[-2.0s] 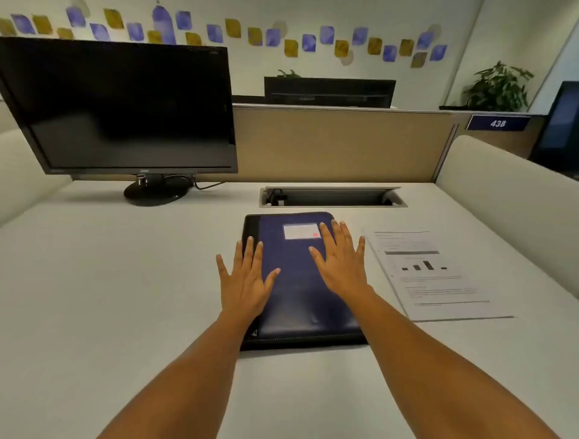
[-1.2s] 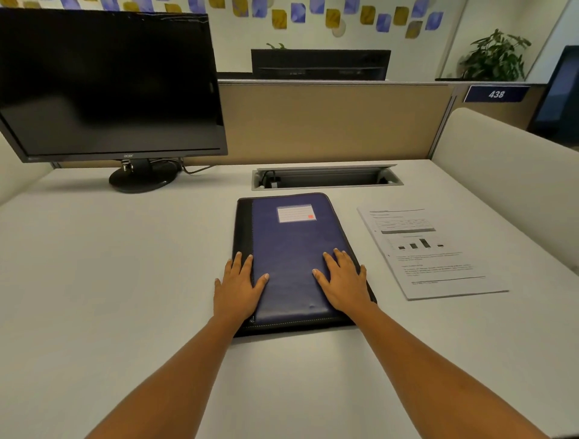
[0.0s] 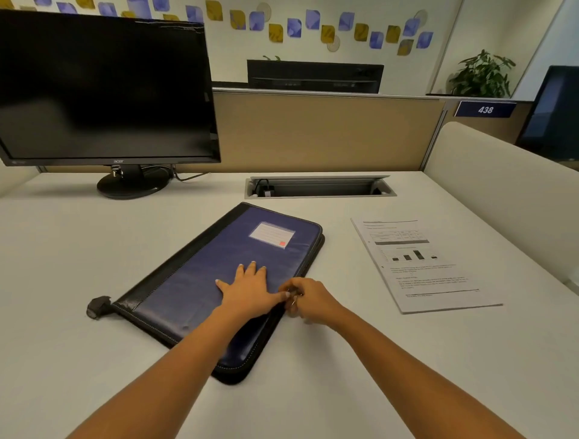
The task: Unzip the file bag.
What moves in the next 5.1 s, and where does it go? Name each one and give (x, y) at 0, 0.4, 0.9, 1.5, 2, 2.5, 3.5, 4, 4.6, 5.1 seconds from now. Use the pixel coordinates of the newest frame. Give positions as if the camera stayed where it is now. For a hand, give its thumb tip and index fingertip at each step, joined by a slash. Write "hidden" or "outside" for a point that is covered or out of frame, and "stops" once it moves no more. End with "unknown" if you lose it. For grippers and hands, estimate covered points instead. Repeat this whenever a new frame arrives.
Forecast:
blue zippered file bag: (222, 276) (223, 275) (233, 267) (226, 268) stops
left hand: (287, 290)/(263, 261) (282, 311)/(268, 264) (205, 322)/(245, 283) (303, 305)/(287, 264) (311, 303)/(292, 265) (307, 293)/(283, 288) (306, 293)/(281, 292) (317, 302)/(299, 260) (316, 305)/(305, 263) (318, 304)/(304, 263)
right hand: (294, 305)/(284, 292) (308, 281)/(309, 270) (327, 266)/(337, 255) (322, 281)/(321, 283) (324, 251)/(326, 248) (312, 230)/(316, 221) (319, 243)/(318, 244) (320, 247)/(318, 244) (321, 252)/(318, 250) (325, 267)/(322, 265)

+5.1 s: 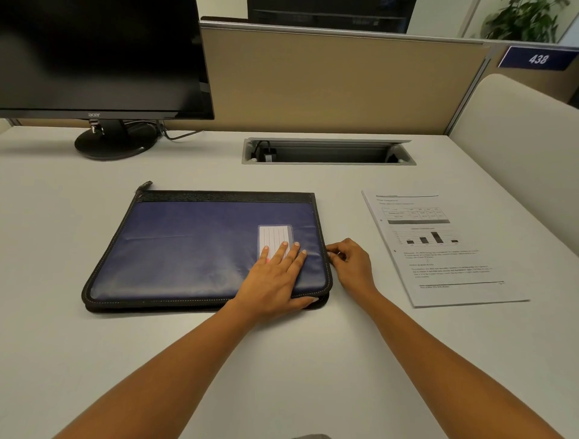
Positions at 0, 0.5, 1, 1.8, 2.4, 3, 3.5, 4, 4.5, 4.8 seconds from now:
left hand: (319, 295)/(306, 246) (317, 297)/(305, 245) (315, 299)/(303, 247) (285, 283)/(280, 249) (286, 281)/(281, 249) (287, 278)/(282, 248) (288, 278)/(282, 248) (292, 282)/(283, 251) stops
right hand: (329, 250)/(326, 246) (331, 275)/(328, 273) (332, 274)/(327, 267) (341, 271)/(340, 270) (341, 275)/(340, 276) (345, 262)/(344, 262) (337, 278)/(336, 280) (341, 274)/(342, 274) (348, 265)/(349, 267) (341, 274)/(342, 277)

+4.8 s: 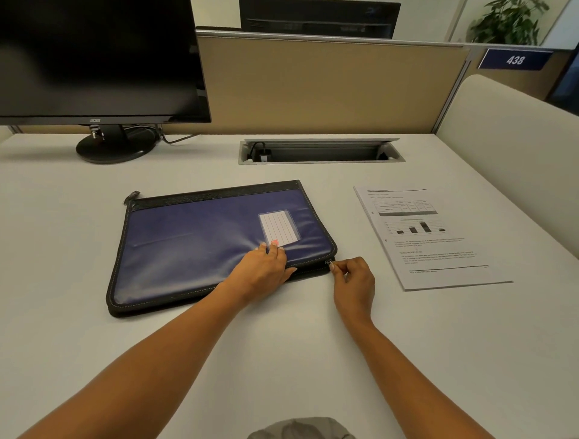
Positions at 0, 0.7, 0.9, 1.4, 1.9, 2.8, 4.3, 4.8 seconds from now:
left hand: (292, 267)/(280, 244) (292, 268)/(281, 244) (292, 268)/(281, 244) (291, 268)/(280, 243) (293, 270)/(277, 245) (292, 268)/(278, 245) (285, 268)/(278, 241) (269, 275)/(269, 243)
right hand: (335, 262)/(336, 265) (331, 263)/(333, 265) (329, 265)/(330, 266) (319, 270)/(321, 271) (319, 269)/(322, 270) (307, 279)/(309, 278) (293, 281)/(294, 281) (306, 270)/(308, 272)

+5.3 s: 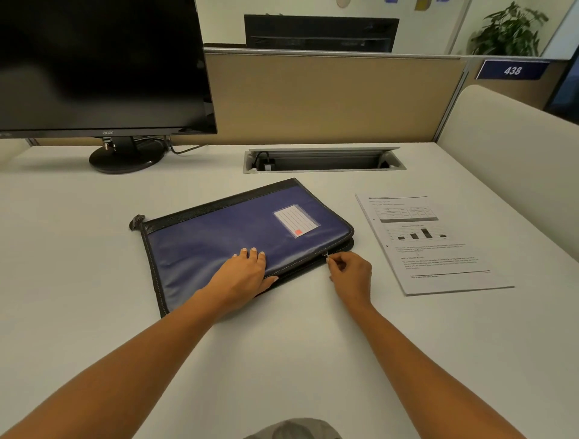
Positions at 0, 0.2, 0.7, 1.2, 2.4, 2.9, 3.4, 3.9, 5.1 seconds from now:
blue zippered file bag: (241, 240) (242, 240) (243, 240) (248, 241) (265, 236) (265, 234) (261, 231) (261, 224) (262, 220)
left hand: (275, 274)/(261, 251) (282, 270)/(266, 249) (285, 275)/(272, 242) (262, 306)/(268, 255) (283, 294)/(264, 285) (288, 307)/(288, 257) (293, 296)/(286, 252) (311, 272)/(295, 242) (300, 274)/(297, 293)
right hand: (331, 257)/(331, 254) (314, 264)/(314, 261) (296, 271)/(297, 272) (311, 260)/(311, 263) (330, 254)/(327, 252) (330, 258)/(327, 255) (322, 266)/(318, 265) (328, 266)/(325, 265) (304, 282)/(306, 284)

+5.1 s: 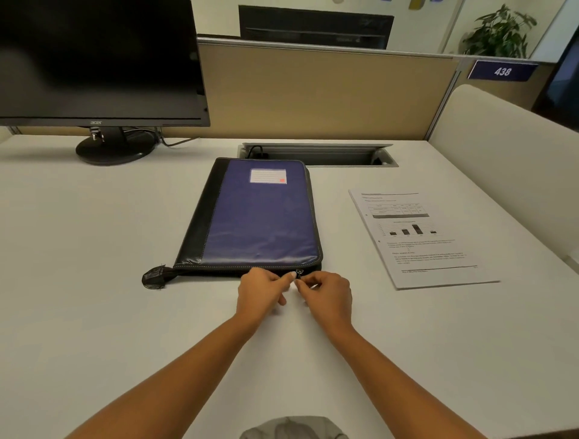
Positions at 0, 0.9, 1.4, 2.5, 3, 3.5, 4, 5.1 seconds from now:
left hand: (293, 268)/(291, 287) (281, 271)/(271, 287) (247, 269)/(241, 287) (181, 273)/(177, 293) (193, 271)/(190, 279) (204, 269)/(201, 283) (183, 275)/(181, 294) (149, 277)/(151, 292)
right hand: (298, 276)/(300, 278) (302, 273)/(292, 259) (307, 275)/(295, 258) (312, 275)/(298, 256) (311, 274)/(299, 257) (311, 274)/(300, 256) (312, 276)/(299, 258) (317, 274)/(303, 257)

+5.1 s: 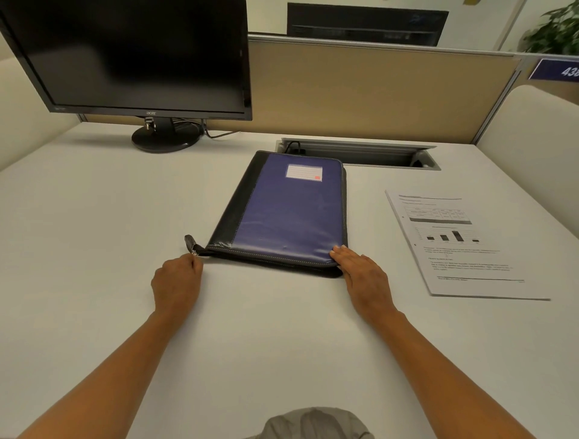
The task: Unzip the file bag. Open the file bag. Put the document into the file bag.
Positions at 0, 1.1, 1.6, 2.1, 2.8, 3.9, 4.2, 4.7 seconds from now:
blue zippered file bag: (289, 208) (298, 213) (307, 206) (256, 214) (243, 219) (263, 244) stops
left hand: (190, 256)/(190, 271) (268, 263)/(256, 229) (264, 244)/(252, 232) (210, 239)/(221, 270) (169, 255)/(109, 240) (245, 244)/(228, 227) (340, 229)/(331, 224) (422, 261)/(417, 238)
right hand: (347, 271)/(335, 253) (365, 267)/(351, 250) (365, 195)/(365, 174) (325, 266)/(331, 243) (327, 267)/(330, 243) (363, 299)/(362, 271) (411, 254)/(410, 248) (475, 235)/(499, 237)

